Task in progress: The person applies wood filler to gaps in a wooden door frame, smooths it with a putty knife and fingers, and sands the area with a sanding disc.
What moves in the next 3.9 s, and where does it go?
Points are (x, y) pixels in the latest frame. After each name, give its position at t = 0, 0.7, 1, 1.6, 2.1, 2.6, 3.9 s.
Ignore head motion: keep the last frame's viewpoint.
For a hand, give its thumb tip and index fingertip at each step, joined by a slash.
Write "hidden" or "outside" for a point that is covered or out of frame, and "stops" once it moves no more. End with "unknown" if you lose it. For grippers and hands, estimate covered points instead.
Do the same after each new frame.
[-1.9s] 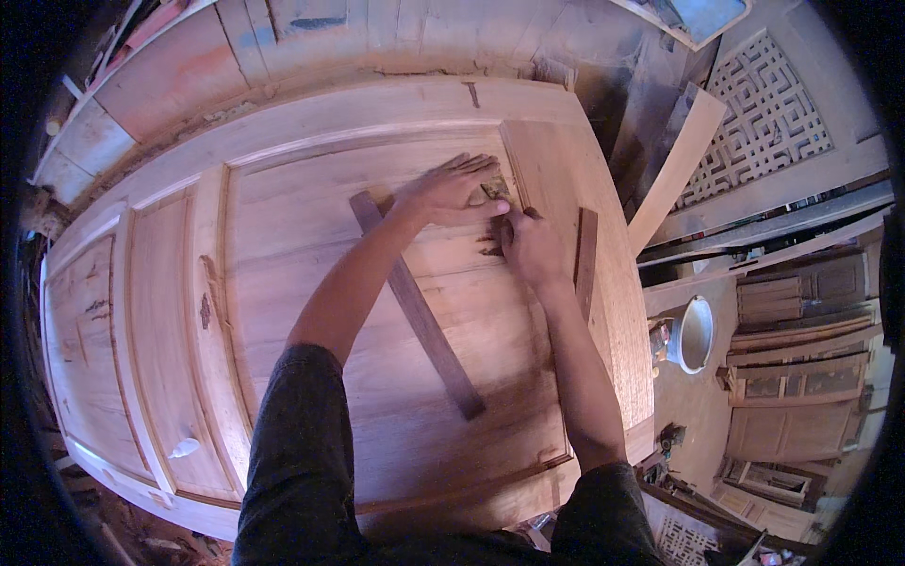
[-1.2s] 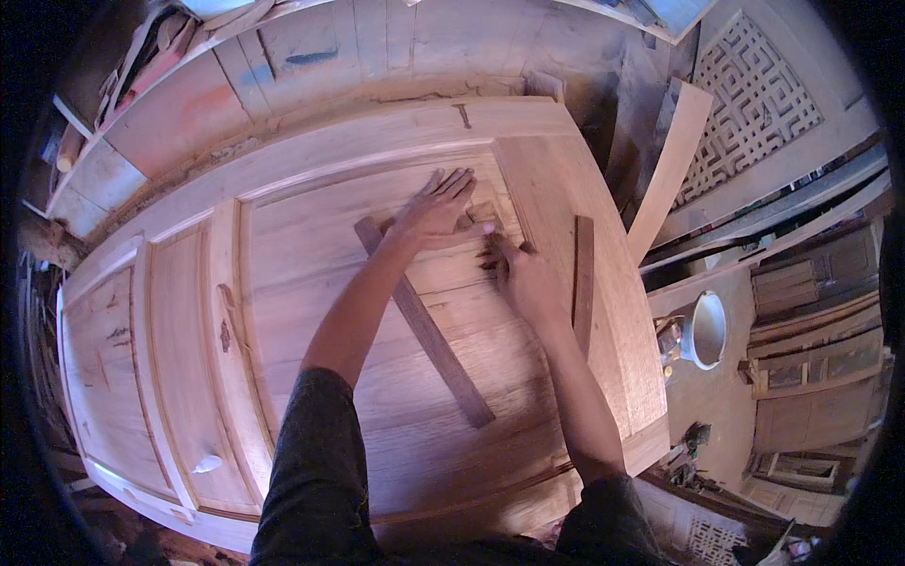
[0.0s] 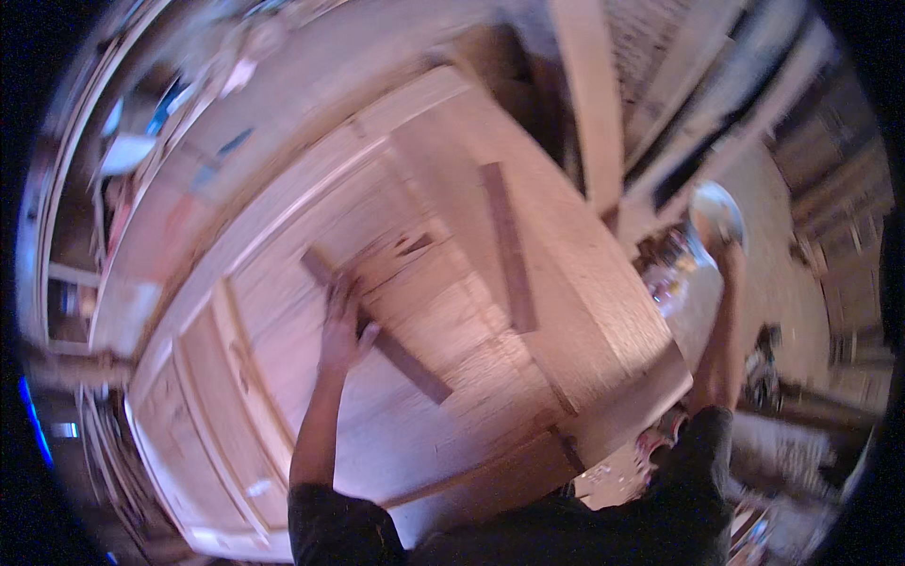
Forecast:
putty knife with dark handle: (718, 235) (454, 171) (449, 170) (448, 173) (444, 158) (439, 161) (284, 413)
left hand: (383, 324)/(356, 281) (377, 306)/(345, 274) (380, 305)/(345, 275) (382, 303)/(345, 272) (382, 303)/(345, 274) (380, 303)/(346, 273) (171, 389)/(181, 365)
right hand: (717, 239)/(721, 231) (489, 168)/(465, 160) (474, 157)/(453, 161) (469, 167)/(450, 162) (457, 150)/(457, 146) (438, 146)/(449, 143) (315, 432)/(293, 413)

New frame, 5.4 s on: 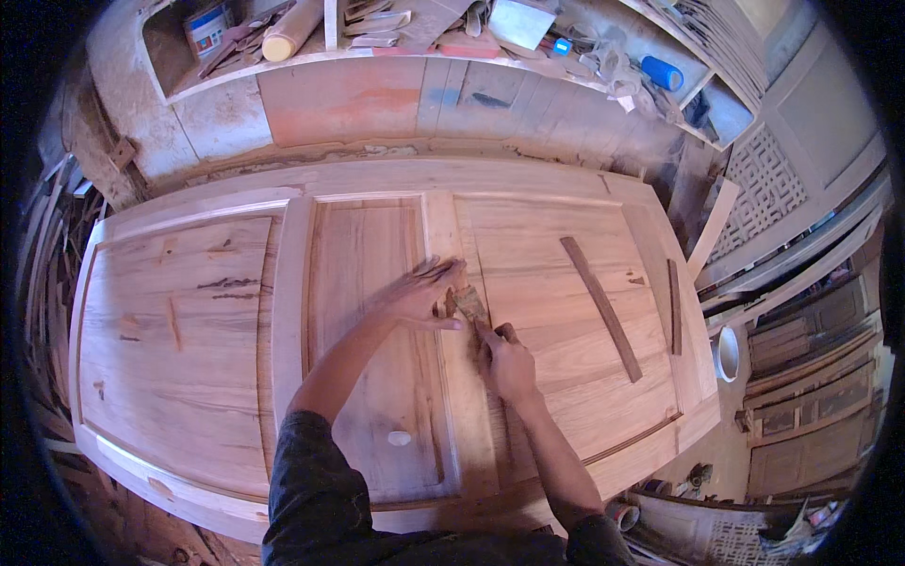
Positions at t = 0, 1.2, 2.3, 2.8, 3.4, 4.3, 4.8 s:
putty knife with dark handle: (477, 317) (461, 301) (541, 340) (650, 392) (741, 372) (741, 363) (637, 452)
left hand: (460, 330)/(458, 262) (455, 327)/(443, 257) (350, 367)/(329, 309) (390, 506)/(361, 475) (546, 486)/(521, 481) (555, 479)/(554, 484) (536, 553)/(527, 550)
right hand: (486, 350)/(480, 324) (464, 328)/(462, 305) (550, 375)/(547, 349) (647, 419)/(650, 400) (737, 386)/(740, 375) (738, 367)/(739, 354) (644, 471)/(645, 450)

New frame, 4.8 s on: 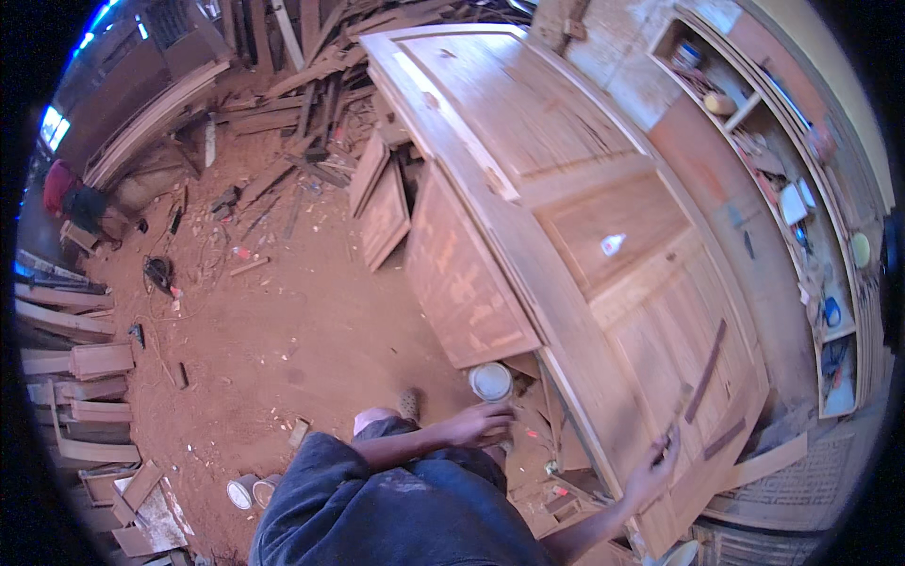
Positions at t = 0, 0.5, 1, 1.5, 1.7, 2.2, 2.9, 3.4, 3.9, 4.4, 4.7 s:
putty knife with dark handle: (676, 415) (540, 262) (511, 211) (499, 194) (495, 190) (460, 141) (442, 117) (442, 112) (440, 110) (448, 110) (466, 138)
left hand: (501, 437)/(503, 426) (304, 344)/(301, 346) (455, 222)/(443, 181) (482, 209)/(488, 172) (484, 209)/(492, 176) (419, 118)/(411, 93) (421, 129)/(434, 103) (421, 118)/(427, 94) (419, 123)/(426, 100) (405, 94)/(406, 79) (343, 177)/(347, 191)
right hand: (662, 440)/(675, 426) (550, 292)/(549, 267) (519, 229)/(514, 219) (508, 208)/(502, 199) (503, 203)/(500, 196) (466, 154)/(463, 147) (453, 124)/(448, 120) (450, 118)/(445, 115) (450, 119)/(442, 114) (451, 121)/(448, 114) (461, 155)/(465, 144)

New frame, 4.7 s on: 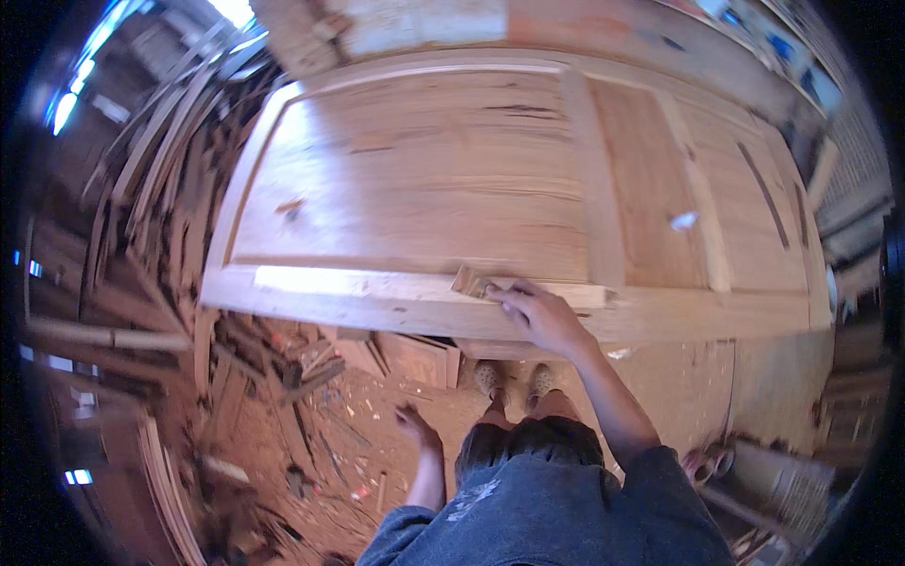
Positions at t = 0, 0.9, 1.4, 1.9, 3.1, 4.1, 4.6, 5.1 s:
putty knife with dark handle: (484, 287) (736, 442) (779, 415) (836, 339) (847, 252) (693, 358) (557, 237) (498, 186)
left hand: (390, 407)/(403, 405) (628, 387)/(624, 385) (688, 376)/(678, 371) (702, 343)/(691, 342) (731, 395)/(721, 398) (625, 490)/(630, 489) (478, 493)/(483, 489) (397, 243)/(388, 232)
right hand: (509, 311)/(492, 293) (731, 463)/(737, 448) (775, 434)/(779, 423) (835, 354)/(837, 343) (847, 267)/(846, 254) (708, 372)/(699, 349) (579, 266)/(565, 237) (505, 218)/(500, 195)

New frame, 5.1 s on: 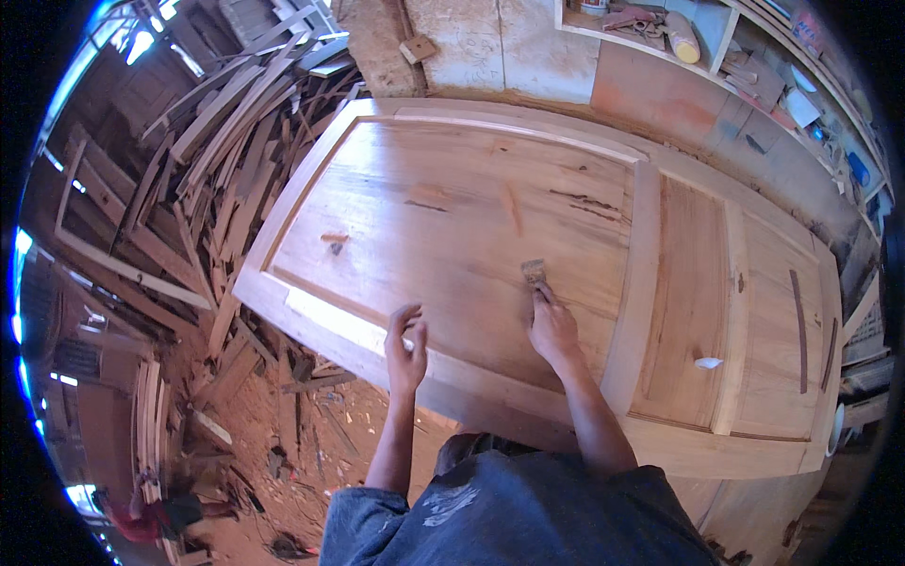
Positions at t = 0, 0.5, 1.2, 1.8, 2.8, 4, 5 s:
putty knife with dark handle: (537, 282) (523, 258) (515, 221) (539, 216) (538, 202) (520, 219) (561, 264)
left hand: (423, 324)/(417, 309) (511, 226)/(505, 176) (512, 241)/(515, 186) (511, 246)/(490, 197) (523, 233)/(493, 187) (515, 241)/(505, 194) (500, 416)/(493, 370)
right hand: (535, 316)/(538, 291) (528, 300)/(526, 274) (515, 244)/(517, 224) (554, 241)/(554, 219) (561, 206)/(551, 196) (525, 236)/(527, 219) (570, 284)/(573, 267)

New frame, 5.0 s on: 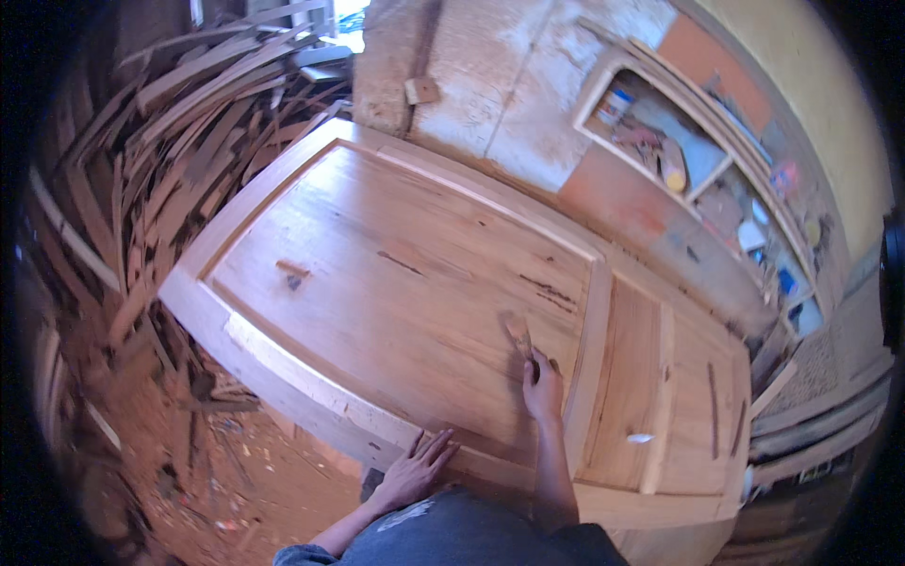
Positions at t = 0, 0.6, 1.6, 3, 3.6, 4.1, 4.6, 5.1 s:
putty knife with dark handle: (525, 345) (554, 398) outside (752, 499) (741, 504) (753, 494) (655, 542) (518, 547)
left hand: (459, 480)/(453, 437) (456, 454)/(448, 428) (500, 563)/(497, 556) (588, 552)/(585, 555) (634, 553)/(626, 552) outside outside outside
right hand: (531, 364)/(535, 350) (557, 418)/(562, 404) outside (751, 505)/(752, 500) (740, 509)/(740, 506) (749, 499)/(748, 494) (662, 546)/(662, 539) (537, 556)/(534, 540)

